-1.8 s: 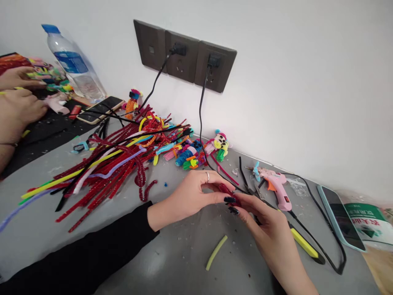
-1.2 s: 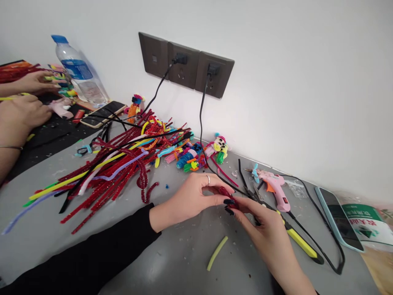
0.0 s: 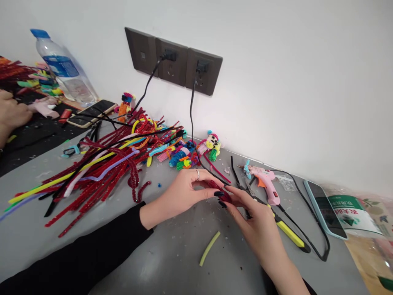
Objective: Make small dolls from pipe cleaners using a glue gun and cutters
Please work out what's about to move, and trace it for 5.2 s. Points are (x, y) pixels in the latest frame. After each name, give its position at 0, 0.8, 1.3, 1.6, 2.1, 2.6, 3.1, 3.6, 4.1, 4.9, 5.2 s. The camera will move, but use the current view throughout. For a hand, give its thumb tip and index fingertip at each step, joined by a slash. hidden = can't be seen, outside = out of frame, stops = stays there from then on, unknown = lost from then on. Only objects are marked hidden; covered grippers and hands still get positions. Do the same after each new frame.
right hand: (227, 201)/(220, 190) (227, 199)/(219, 198) (227, 201)/(218, 199) (227, 202)/(218, 199) (227, 201)/(219, 197) (226, 201)/(218, 197) (227, 201)/(219, 198) (225, 202)/(217, 199) stops

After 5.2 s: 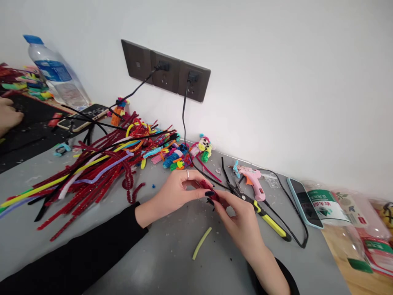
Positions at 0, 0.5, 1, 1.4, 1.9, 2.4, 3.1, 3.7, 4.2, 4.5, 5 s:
left hand: (210, 191)/(211, 189) (208, 189)/(210, 188) (210, 190)/(210, 189) (210, 189)/(210, 189) (208, 186)/(209, 186) (208, 189)/(209, 182) (208, 188)/(208, 181) (209, 191)/(208, 185) (210, 190)/(208, 188) stops

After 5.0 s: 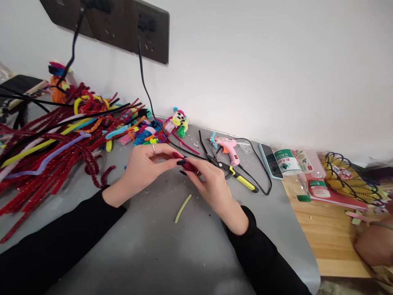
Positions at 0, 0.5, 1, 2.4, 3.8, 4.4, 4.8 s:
left hand: (183, 159)/(180, 159) (181, 158)/(180, 159) (179, 157)/(180, 157) (178, 158)/(182, 160) (168, 143)/(165, 150) (171, 145)/(170, 147) (169, 148)/(165, 157)
right hand: (186, 170)/(181, 161) (188, 169)/(178, 166) (188, 168)/(179, 167) (194, 166)/(187, 163) (197, 165)/(190, 163) stops

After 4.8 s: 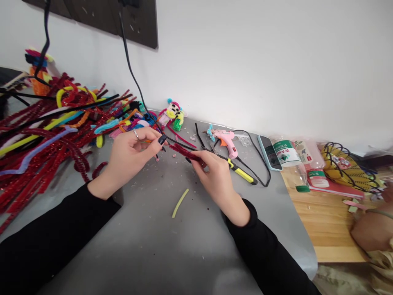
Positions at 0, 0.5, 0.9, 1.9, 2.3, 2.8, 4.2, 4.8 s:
short folded red glitter pipe cleaner: (185, 152) (186, 152) (186, 152) (187, 153) (183, 156) (180, 156) (181, 157) (179, 160)
left hand: (163, 140)/(159, 151) (159, 134)/(166, 138) (165, 137)/(166, 142) (158, 127)/(163, 144) (177, 157)/(182, 152) (174, 155)/(181, 155) (175, 158)/(181, 155) (178, 160)/(183, 162)
right hand: (194, 158)/(187, 157) (194, 158)/(187, 157) (194, 158)/(186, 156) (193, 159)/(186, 156) (191, 160)/(183, 158) (189, 160)/(179, 151) (191, 158)/(186, 157) (187, 162)/(180, 160)

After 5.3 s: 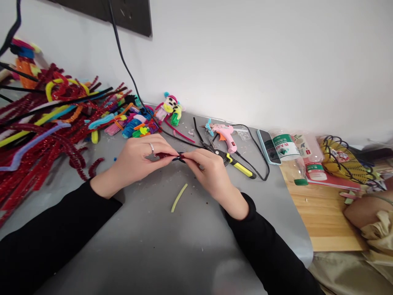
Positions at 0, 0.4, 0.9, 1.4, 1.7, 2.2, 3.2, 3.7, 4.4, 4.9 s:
short folded red glitter pipe cleaner: (177, 156) (177, 152) (177, 153) (177, 153) (177, 153) (177, 153) (179, 147) (179, 148) (181, 145) (159, 131)
left hand: (175, 155)/(178, 159) (173, 151)/(178, 153) (175, 151)/(175, 157) (173, 151)/(177, 153) (175, 153)/(177, 155) (174, 150)/(176, 156) (172, 146)/(173, 140) (171, 145)/(173, 146) (174, 145)/(174, 140) (166, 132)/(165, 140)
right hand: (184, 158)/(178, 158) (188, 155)/(183, 155) (187, 156)/(183, 161) (185, 156)/(179, 151) (187, 156)/(178, 154) (186, 156)/(178, 155) (194, 150)/(185, 149) (194, 150)/(185, 151) (195, 148)/(188, 152) (209, 166)/(221, 152)

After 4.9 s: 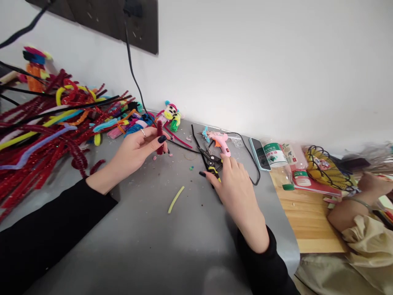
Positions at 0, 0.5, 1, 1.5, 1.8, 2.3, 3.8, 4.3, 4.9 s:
short folded red glitter pipe cleaner: (160, 136) (164, 143) (166, 141) (159, 132) (160, 135) (159, 137) (161, 138) (159, 138) (162, 145)
yellow and black cutters: (214, 168) (223, 170) (235, 159) (185, 166) (184, 163) (185, 164) (185, 162) (193, 157) (228, 179)
left hand: (167, 137)/(165, 145) (172, 143)/(173, 146) (167, 141)/(171, 141) (156, 133)/(162, 130) (157, 133)/(164, 133) (159, 136)/(167, 136) (162, 136)/(165, 144) (165, 136)/(168, 136) (170, 146)/(170, 143)
right hand: (204, 170)/(216, 157) (225, 181)/(230, 171) (242, 168)/(223, 159) (177, 176)/(181, 164) (174, 172)/(180, 162) (175, 173)/(181, 163) (170, 170)/(183, 168) (191, 157)/(180, 163) (223, 186)/(227, 174)

